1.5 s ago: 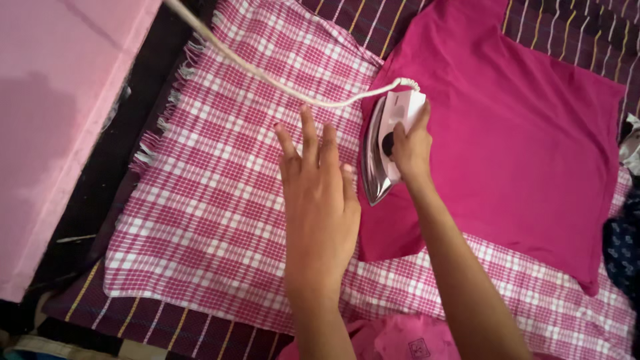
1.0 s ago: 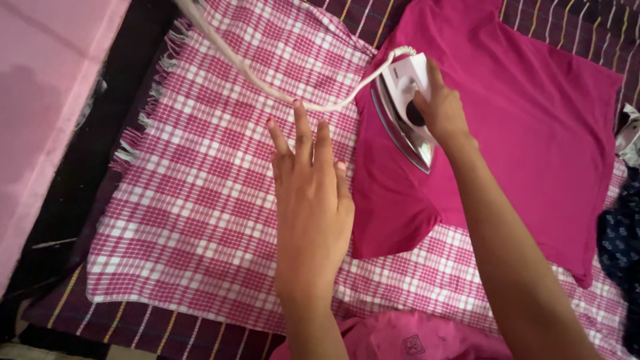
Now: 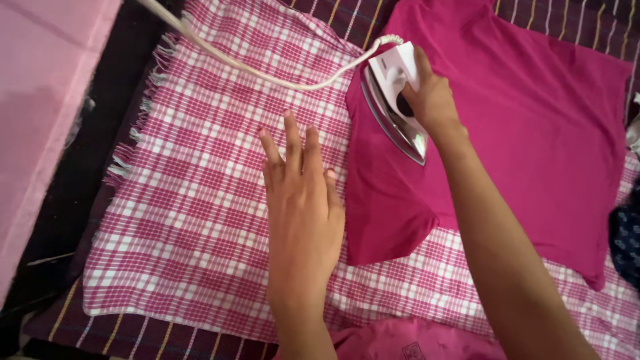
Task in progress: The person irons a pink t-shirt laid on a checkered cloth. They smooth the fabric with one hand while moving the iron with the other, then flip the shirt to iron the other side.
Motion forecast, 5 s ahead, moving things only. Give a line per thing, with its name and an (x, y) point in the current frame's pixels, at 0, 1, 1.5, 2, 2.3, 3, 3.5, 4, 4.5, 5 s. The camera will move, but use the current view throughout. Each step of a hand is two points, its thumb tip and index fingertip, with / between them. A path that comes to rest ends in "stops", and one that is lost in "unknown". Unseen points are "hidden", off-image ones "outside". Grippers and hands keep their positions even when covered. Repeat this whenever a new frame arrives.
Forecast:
white electric iron: (396, 100) (443, 148) (464, 191) (470, 155) (483, 192) (501, 158) (505, 186) (512, 165) (513, 200) (541, 167)
left hand: (327, 168)/(308, 129) (386, 164)/(370, 121) (390, 170)/(377, 122) (390, 165)/(378, 119) (391, 164)/(379, 119) (388, 164)/(380, 122) (452, 251)/(435, 216) (429, 253)/(418, 221) stops
right hand: (406, 86)/(420, 47) (459, 135)/(478, 102) (482, 176)/(501, 146) (487, 144)/(511, 111) (501, 182)/(523, 152) (521, 147)/(546, 115) (521, 177)/(549, 146) (522, 155)/(542, 119) (524, 192)/(545, 157) (557, 158)/(576, 125)

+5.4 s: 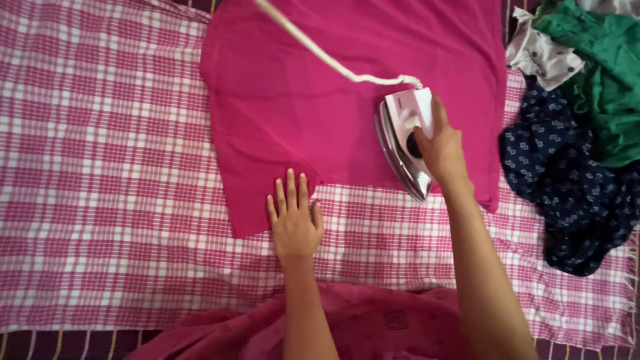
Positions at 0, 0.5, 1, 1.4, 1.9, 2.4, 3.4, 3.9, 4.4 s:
white electric iron: (406, 140) (405, 100) (427, 144) (447, 109) (455, 148) (470, 132) (449, 105) (378, 110) (454, 88)
right hand: (417, 129)/(437, 93) (414, 87)/(433, 49) (439, 136)/(457, 103) (460, 98)/(479, 61) (469, 140)/(485, 106) (483, 120)/(505, 85) (459, 91)/(487, 56) (387, 103)/(396, 61) (469, 82)/(485, 75)

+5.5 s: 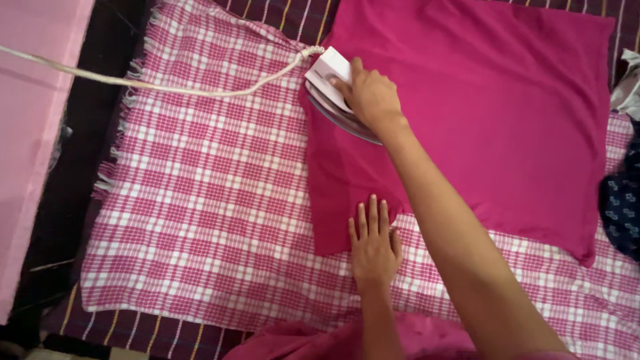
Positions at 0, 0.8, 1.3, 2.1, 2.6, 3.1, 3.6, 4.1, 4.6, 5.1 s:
white electric iron: (338, 95) (378, 136) (331, 99) (371, 139) (343, 103) (333, 91) (380, 135) (390, 91) (433, 156) (437, 101)
left hand: (394, 231)/(381, 201) (390, 229)/(378, 197) (390, 225)/(376, 195) (333, 211)/(309, 193) (336, 209)/(311, 191) (337, 210)/(312, 191) (341, 211)/(316, 192) stops
right hand: (334, 80)/(357, 69) (378, 125)/(403, 118) (327, 77)/(350, 73) (372, 130)/(393, 121) (339, 78)/(359, 75) (336, 63)/(340, 63) (388, 115)/(398, 114) (397, 65)/(414, 63) (448, 132)/(459, 136) (450, 73)/(465, 76)

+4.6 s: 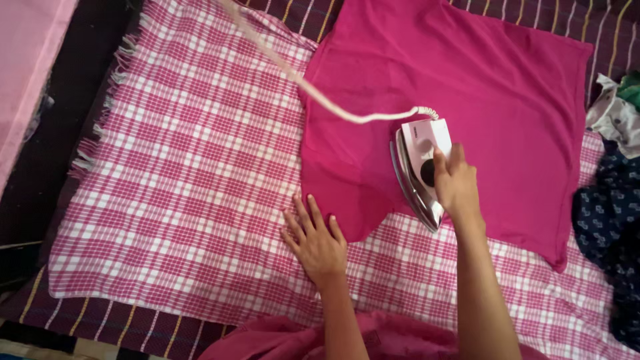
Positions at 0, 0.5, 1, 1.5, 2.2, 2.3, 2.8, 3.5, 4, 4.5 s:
white electric iron: (422, 170) (428, 118) (466, 175) (492, 137) (497, 186) (510, 172) (526, 176) (544, 159) (536, 182) (528, 175)
right hand: (438, 148)/(447, 153) (444, 93)/(455, 97) (485, 155)/(494, 159) (511, 115)/(522, 120) (520, 172)/(531, 174) (531, 157)/(541, 158) (548, 162)/(561, 159) (557, 147)/(578, 144) (550, 174)/(563, 172) (543, 163)/(560, 163)

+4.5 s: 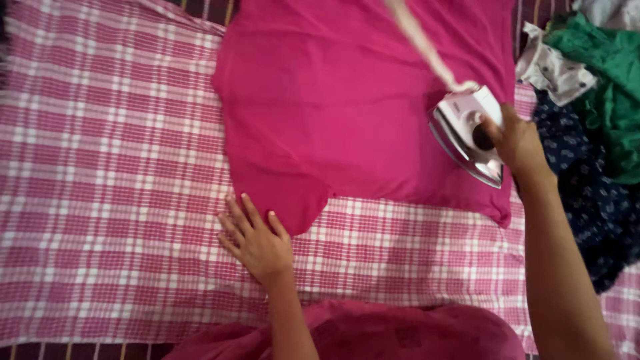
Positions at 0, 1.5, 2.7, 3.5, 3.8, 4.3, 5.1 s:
white electric iron: (470, 133) (140, 104) stops
pink t-shirt: (368, 98) (368, 98) (392, 99) (393, 145) (397, 199) (383, 183) (381, 173)
left hand: (270, 212)/(240, 195) (278, 212)/(249, 195) (235, 166)/(232, 160) (226, 235)/(239, 221) (209, 316)/(223, 298) (256, 199)/(236, 187) (237, 255)/(225, 239)
right hand: (482, 119)/(500, 116) (198, 114)/(199, 88) (537, 177)/(534, 163) (532, 231)/(536, 220) (554, 265)/(569, 251) (502, 210)/(512, 205) (507, 243)/(517, 241)

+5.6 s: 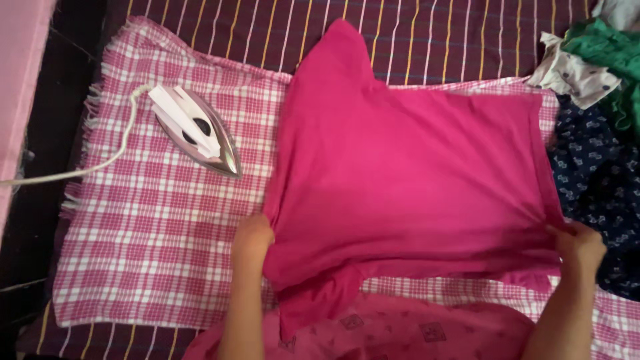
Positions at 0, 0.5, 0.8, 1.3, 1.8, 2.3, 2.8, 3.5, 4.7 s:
pink t-shirt: (405, 182) (412, 190) (407, 187) (378, 179) (352, 169) (352, 169) (375, 177) (354, 156) (353, 159)
left hand: (268, 233)/(264, 230) (290, 202)/(259, 180) (303, 190)/(274, 163) (309, 177)/(281, 149) (317, 177)/(290, 150) (312, 175)/(286, 148) (307, 184)/(285, 154) (307, 185)/(285, 165) (312, 194)/(286, 183)
right hand: (547, 226)/(568, 223) (509, 164)/(511, 155) (361, 82)/(367, 72) (358, 112)/(345, 117) (301, 59)/(291, 61) (319, 62)/(316, 62) (343, 151)/(330, 144) (301, 77)/(283, 77) (301, 128)/(297, 124)

